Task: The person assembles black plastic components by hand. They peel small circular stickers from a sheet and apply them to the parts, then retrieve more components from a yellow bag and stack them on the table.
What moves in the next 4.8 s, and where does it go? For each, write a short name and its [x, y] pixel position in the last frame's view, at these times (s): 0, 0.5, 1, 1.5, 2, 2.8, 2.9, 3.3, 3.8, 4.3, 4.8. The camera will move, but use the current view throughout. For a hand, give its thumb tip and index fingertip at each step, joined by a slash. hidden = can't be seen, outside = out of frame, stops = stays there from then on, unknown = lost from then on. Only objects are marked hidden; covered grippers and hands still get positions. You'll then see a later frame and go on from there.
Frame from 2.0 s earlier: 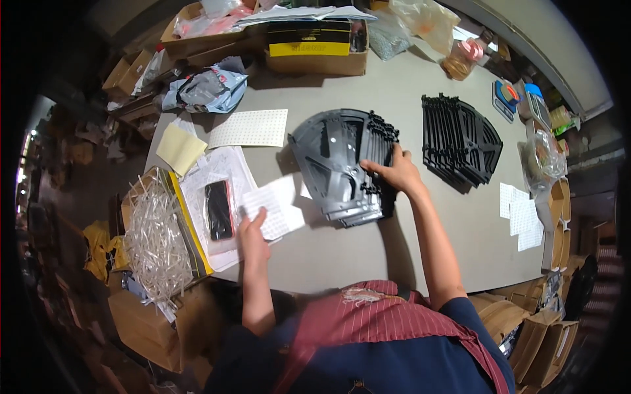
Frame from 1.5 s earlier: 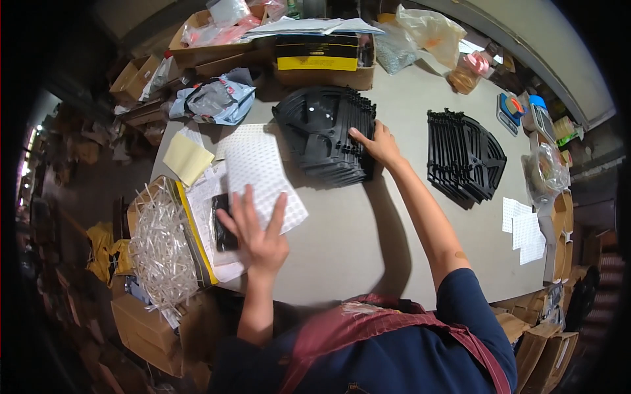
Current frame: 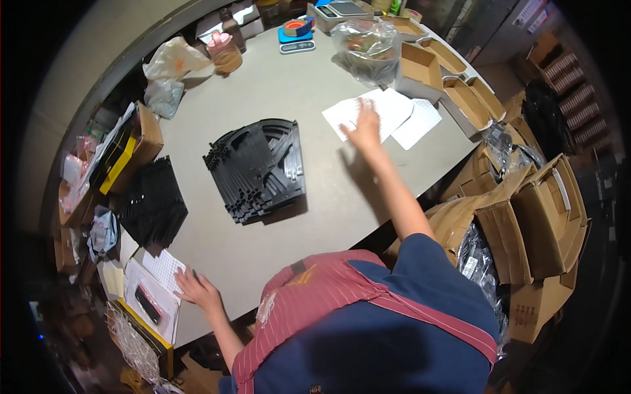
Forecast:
white sticker sheet: [385, 111] [379, 118] [307, 192] [286, 207] [362, 110] [368, 99] stops
left hand: [199, 276]/[186, 267] [233, 238]/[229, 221] [290, 203]/[278, 171] [275, 216]/[279, 196] [248, 221]/[245, 201] [248, 222]/[247, 207] [254, 224]/[255, 209] [248, 234]/[236, 216] [259, 250]/[247, 237] [265, 252]/[251, 238] [258, 246]/[247, 231]
right hand: [338, 126]/[360, 98] [392, 117]/[395, 114] [339, 171]/[330, 148] [304, 195]/[291, 143] [390, 112]/[396, 112] [398, 144]/[408, 140] [401, 143]/[410, 140] [399, 147]/[400, 126] [390, 148]/[386, 127] [385, 145]/[377, 124] [425, 119]/[440, 116]

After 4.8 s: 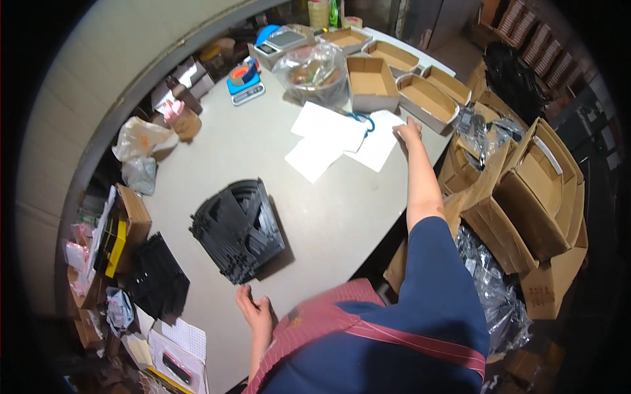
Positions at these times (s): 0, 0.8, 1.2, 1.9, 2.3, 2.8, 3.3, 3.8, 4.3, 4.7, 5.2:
white sticker sheet: [378, 141] [249, 297] [192, 364] [177, 384] [178, 383] [184, 380] [188, 388] outside stops
left hand: [260, 298]/[247, 287] [275, 277]/[261, 250] [247, 297]/[247, 283] [246, 305]/[242, 288] [239, 309]/[229, 285] [239, 313]/[242, 292] [231, 313]/[214, 296] [227, 309]/[224, 302] stops
right hand: [394, 128]/[408, 119] [315, 191]/[310, 178] [258, 217]/[260, 221] [262, 246]/[250, 214] [258, 267]/[243, 209] [243, 303]/[215, 280] [245, 312]/[239, 294] [247, 304]/[242, 290] [245, 294]/[233, 291] [244, 291]/[232, 294] [254, 286]/[237, 290]

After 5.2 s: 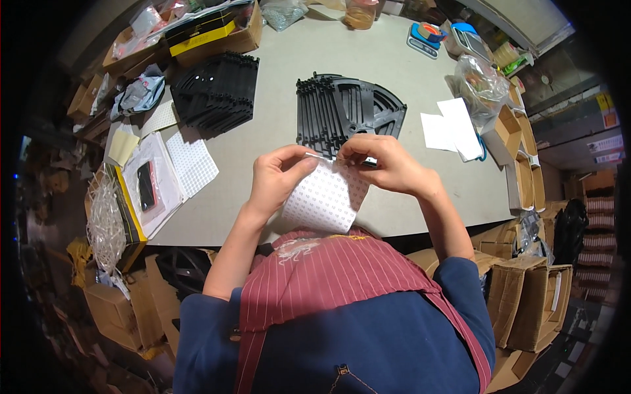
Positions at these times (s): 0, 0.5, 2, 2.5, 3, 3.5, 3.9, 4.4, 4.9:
white sticker sheet: [325, 196] [323, 195] [307, 196] [304, 196] [303, 195] [317, 173] [314, 181] [311, 179] [302, 188]
black plastic fan-shaped part: hidden [369, 114] [429, 170] [419, 175] [419, 175] hidden hidden hidden hidden
black plastic fan-shaped part: hidden hidden [363, 122] [363, 122] [406, 120] [422, 160] stops
left hand: [315, 163]/[316, 157] [315, 162]/[317, 159] [289, 168]/[291, 169] [287, 169]/[287, 170] [284, 168]/[285, 168] [296, 145]/[297, 142] [304, 156]/[306, 149] [301, 151]/[303, 147] [292, 160]/[292, 159]
right hand: [361, 169]/[344, 158] [354, 170]/[343, 159] [428, 160]/[442, 163] [361, 101]/[364, 94] [408, 112]/[419, 124] [411, 145]/[421, 145] [346, 159]/[341, 148] [341, 158]/[338, 148] [361, 99]/[363, 103]

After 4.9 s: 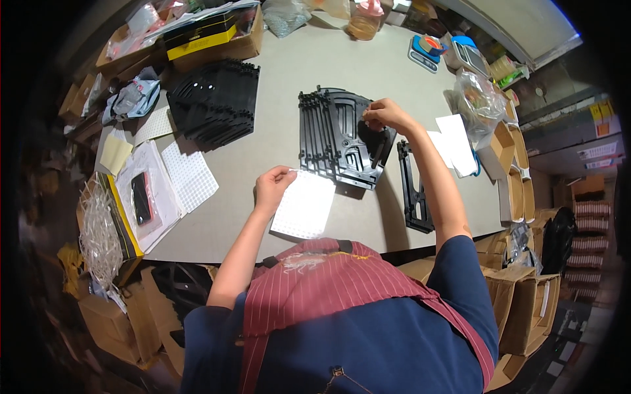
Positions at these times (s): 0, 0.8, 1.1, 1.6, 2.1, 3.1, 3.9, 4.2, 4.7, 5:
white sticker sheet: [303, 204] [303, 206] [304, 206] [303, 205] [303, 203] [316, 198] [305, 205] stops
black plastic fan-shaped part: [358, 139] [416, 142] [436, 185] [435, 184] [435, 184] hidden hidden hidden hidden hidden
black plastic fan-shaped part: hidden [357, 140] [357, 140] [357, 140] [356, 141] [436, 181] stops
left hand: [293, 175]/[293, 174] [291, 176]/[292, 175] [294, 176]/[294, 175] [291, 174]/[291, 174] [291, 174]/[290, 174] [301, 167]/[302, 164] [293, 176]/[292, 176] stops
right hand: [364, 116]/[366, 119] [416, 129]/[425, 142] [433, 174]/[445, 178] [357, 123]/[357, 115] [354, 130]/[372, 137] [353, 177]/[353, 169] [354, 117]/[357, 116] [346, 112]/[367, 118] [350, 112]/[355, 113] [347, 111]/[368, 113]

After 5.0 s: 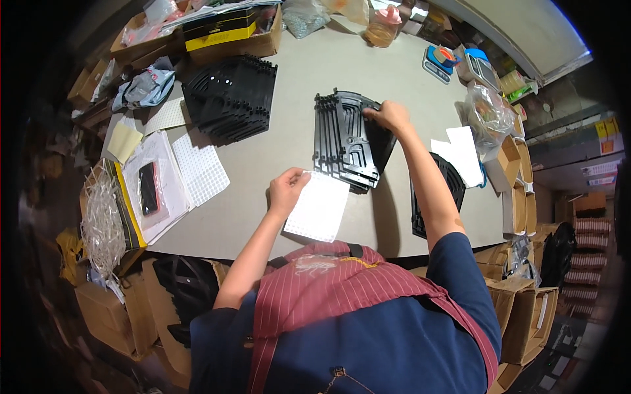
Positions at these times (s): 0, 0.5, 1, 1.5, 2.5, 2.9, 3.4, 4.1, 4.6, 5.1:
white sticker sheet: [317, 206] [316, 207] [316, 206] [317, 206] [318, 201] [339, 205] [332, 208] [324, 208] stops
black plastic fan-shaped part: [363, 139] [445, 163] [443, 195] [443, 195] hidden hidden hidden hidden hidden hidden
black plastic fan-shaped part: hidden [362, 142] [362, 142] [362, 142] [445, 198] [447, 191] [447, 191] [447, 191] hidden hidden
black plastic fan-shaped part: hidden hidden hidden hidden [364, 137] [364, 137] [364, 137] [354, 142] [462, 186] [453, 195]
left hand: [307, 176]/[305, 177] [304, 177]/[304, 178] [303, 177]/[304, 177] [303, 175]/[303, 177] [299, 169]/[301, 170] [324, 171]/[323, 173] [316, 173]/[316, 176] [311, 178]/[308, 179] stops
right hand: [362, 116]/[382, 120] [445, 153]/[454, 164] [427, 164]/[443, 164] [368, 120]/[374, 113] [439, 180]/[453, 182] [352, 170]/[352, 162] [336, 177]/[338, 171] [351, 131]/[370, 137] [460, 173]/[470, 178] [371, 136]/[369, 130]

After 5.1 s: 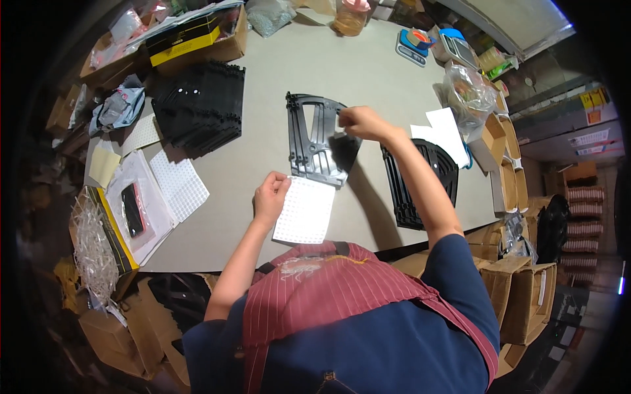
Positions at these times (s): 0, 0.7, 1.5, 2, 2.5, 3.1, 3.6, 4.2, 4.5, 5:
black plastic fan-shaped part: [326, 138] [337, 135] [434, 181] [434, 181] [434, 181] [434, 181] hidden hidden hidden hidden
black plastic fan-shaped part: hidden hidden [323, 135] [323, 135] [323, 135] [348, 128] [439, 180] [438, 174] stops
right hand: [348, 129]/[345, 124] [335, 124]/[352, 130] [400, 149]/[409, 146] [296, 176]/[297, 171] [329, 122]/[332, 125] [351, 117]/[358, 122] [437, 173]/[448, 173] [321, 119]/[322, 112] [318, 122]/[337, 117] [327, 132]/[341, 129]

